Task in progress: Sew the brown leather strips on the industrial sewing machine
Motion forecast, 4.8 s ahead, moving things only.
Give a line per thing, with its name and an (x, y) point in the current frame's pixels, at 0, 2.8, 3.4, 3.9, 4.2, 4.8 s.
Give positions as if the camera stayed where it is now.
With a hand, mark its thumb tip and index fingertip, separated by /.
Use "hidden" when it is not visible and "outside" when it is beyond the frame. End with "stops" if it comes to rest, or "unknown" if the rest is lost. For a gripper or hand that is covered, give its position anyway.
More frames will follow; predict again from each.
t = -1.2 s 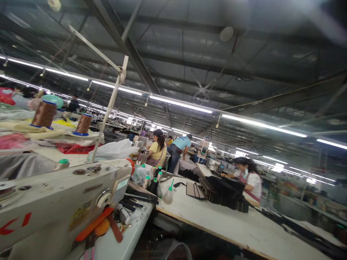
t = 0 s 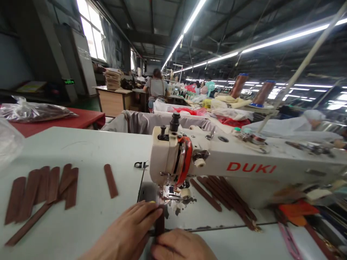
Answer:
brown leather strip: (159, 222) (152, 220) (161, 207) (159, 201) (159, 194) (159, 190)
brown leather strip: (206, 195) (206, 195) (206, 195) (206, 195) (206, 195) (200, 185)
left hand: (140, 229)/(165, 211) (151, 215)/(151, 198) (151, 221)/(168, 207) unknown

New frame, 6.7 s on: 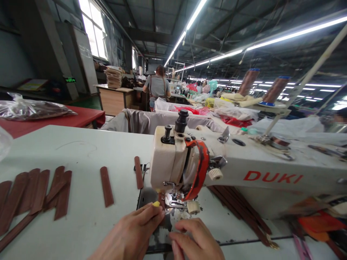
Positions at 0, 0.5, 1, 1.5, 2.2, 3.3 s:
brown leather strip: (162, 205) (161, 199) (148, 237) (162, 230) (162, 216) hidden
brown leather strip: hidden hidden hidden hidden (216, 192) (164, 252)
left hand: (149, 229)/(169, 219) (152, 189)/(155, 196) (146, 216)/(150, 190) (149, 234)/(168, 219) (152, 228)/(170, 212) (142, 191)/(155, 193)

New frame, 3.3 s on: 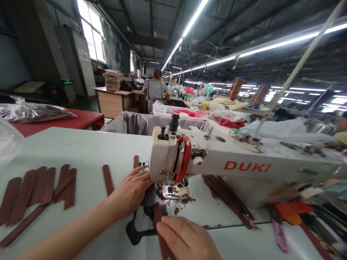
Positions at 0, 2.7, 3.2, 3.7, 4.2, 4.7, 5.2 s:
brown leather strip: (160, 227) (157, 216) (158, 215) (159, 212) (159, 199) (159, 192) hidden
brown leather strip: hidden hidden hidden hidden hidden (212, 187) (160, 222)
left hand: (142, 185)/(153, 186) (153, 208)/(155, 201) (152, 212)/(167, 204) (154, 210)/(166, 202) (150, 211)/(165, 200) (150, 211)/(165, 201) (142, 182)/(158, 181)
right hand: (166, 232)/(155, 226) (152, 239)/(154, 243) (158, 230)/(157, 236) (162, 225)/(157, 230) (211, 196)/(201, 193) (218, 184)/(212, 183) (164, 235)/(154, 234)

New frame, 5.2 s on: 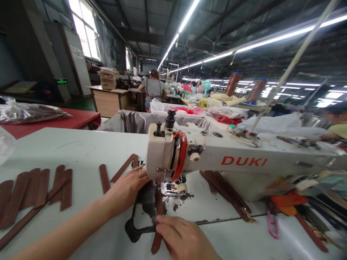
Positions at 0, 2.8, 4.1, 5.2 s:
brown leather strip: (159, 219) (150, 214) (159, 193) (130, 178)
brown leather strip: hidden hidden (212, 181) (161, 223)
left hand: (141, 180)/(156, 179) (151, 201)/(150, 193) (152, 212)/(162, 200) (144, 181)/(154, 184)

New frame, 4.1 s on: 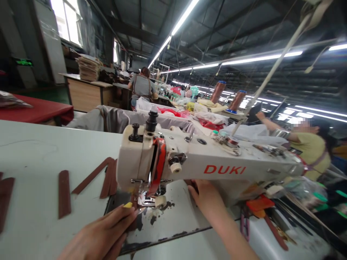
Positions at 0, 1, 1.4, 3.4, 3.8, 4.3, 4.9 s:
brown leather strip: (134, 206) (99, 188) (87, 182) stops
brown leather strip: (194, 187) (132, 246) (129, 242) (122, 233) (130, 231) (130, 226) (130, 201)
left hand: (122, 231)/(137, 215) (116, 192)/(129, 195) (107, 246)/(138, 221) (124, 225)/(124, 210) (116, 240)/(139, 223) (113, 235)/(138, 218) (119, 231)/(142, 213)
right hand: (193, 186)/(191, 183) (135, 257)/(122, 246) (131, 247)/(122, 240) outside outside (182, 211)/(174, 209) (195, 179)/(192, 181)

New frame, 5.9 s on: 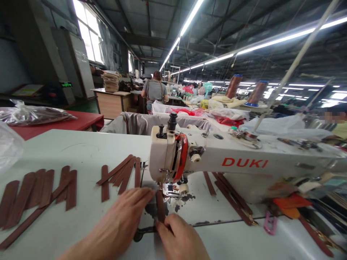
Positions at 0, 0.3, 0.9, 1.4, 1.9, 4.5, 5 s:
brown leather strip: (160, 213) (160, 212) (158, 207) (160, 192) (157, 189) hidden (136, 176)
brown leather strip: (209, 183) (209, 183) (209, 183) (209, 183) (209, 183) (210, 176) (199, 185)
left hand: (135, 208)/(155, 193) (145, 222)/(167, 205) (145, 218)/(166, 206) (146, 218)/(165, 204) (150, 179)/(154, 179) (147, 180)/(155, 185) (117, 199)/(137, 187)

